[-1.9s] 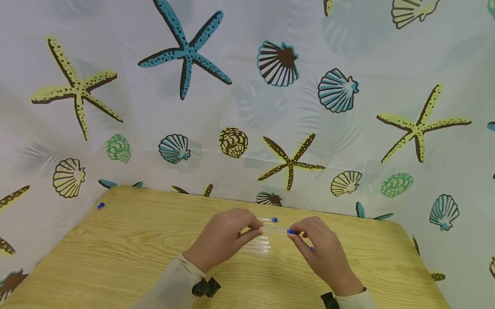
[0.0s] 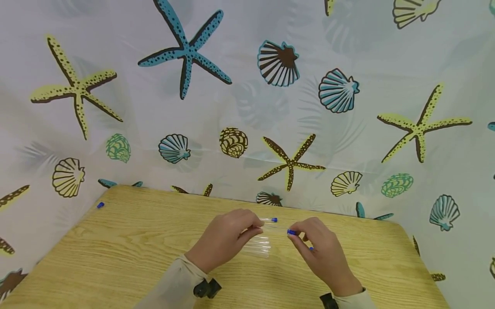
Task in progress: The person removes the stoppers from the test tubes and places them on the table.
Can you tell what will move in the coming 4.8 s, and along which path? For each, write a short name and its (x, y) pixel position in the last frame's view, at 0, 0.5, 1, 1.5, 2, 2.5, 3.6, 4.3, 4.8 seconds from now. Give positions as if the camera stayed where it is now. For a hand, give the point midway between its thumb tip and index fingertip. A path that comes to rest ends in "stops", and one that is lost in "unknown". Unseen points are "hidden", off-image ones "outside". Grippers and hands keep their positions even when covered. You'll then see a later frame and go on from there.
clear test tube: (271, 228) (271, 225) (263, 220) (258, 218) (256, 220) (256, 222) (257, 231) stops
blue stopper: (292, 232) (300, 227) (308, 218) (315, 217) (317, 220) (318, 225) (327, 233) (325, 244) (325, 247)
left hand: (248, 222) (246, 220) (241, 215) (235, 213) (235, 215) (236, 216) (236, 221) stops
right hand: (272, 225) (279, 219) (287, 210) (292, 210) (294, 215) (295, 219) (305, 227) (305, 236) (305, 239)

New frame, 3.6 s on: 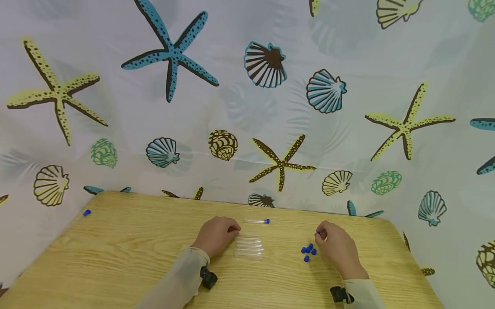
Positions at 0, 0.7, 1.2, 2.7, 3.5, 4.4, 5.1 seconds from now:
blue stopper: (319, 233) (318, 244) (318, 247) (316, 249) hidden hidden hidden
left hand: (228, 224) (227, 226) (227, 227) (216, 209) (216, 210) (233, 214) (232, 214)
right hand: (297, 227) (298, 236) (298, 239) (294, 224) (287, 221) (269, 230) (268, 231)

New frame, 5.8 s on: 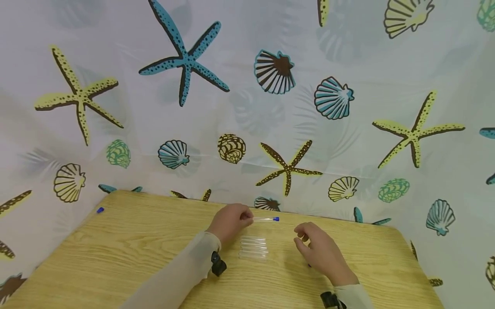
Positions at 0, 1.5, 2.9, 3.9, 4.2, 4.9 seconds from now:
clear test tube: (263, 220) (268, 230) stops
blue stopper: (276, 219) (286, 234) stops
left hand: (240, 214) (241, 222) (242, 224) stops

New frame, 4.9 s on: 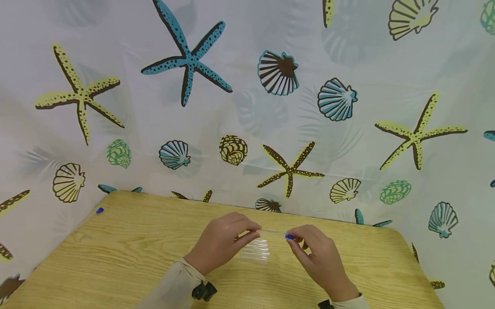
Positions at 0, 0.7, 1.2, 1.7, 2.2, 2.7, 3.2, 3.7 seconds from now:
clear test tube: (271, 233) (269, 228) (263, 230) (258, 234) (256, 235) (256, 239) (257, 238) (258, 234)
blue stopper: (290, 237) (301, 228) (311, 228) (318, 255) (317, 261) (316, 267) (311, 265) (314, 257)
left hand: (247, 225) (244, 222) (241, 223) (237, 224) stops
right hand: (271, 229) (280, 222) (287, 220) (300, 250) (298, 255) (297, 256) (291, 255) (290, 251)

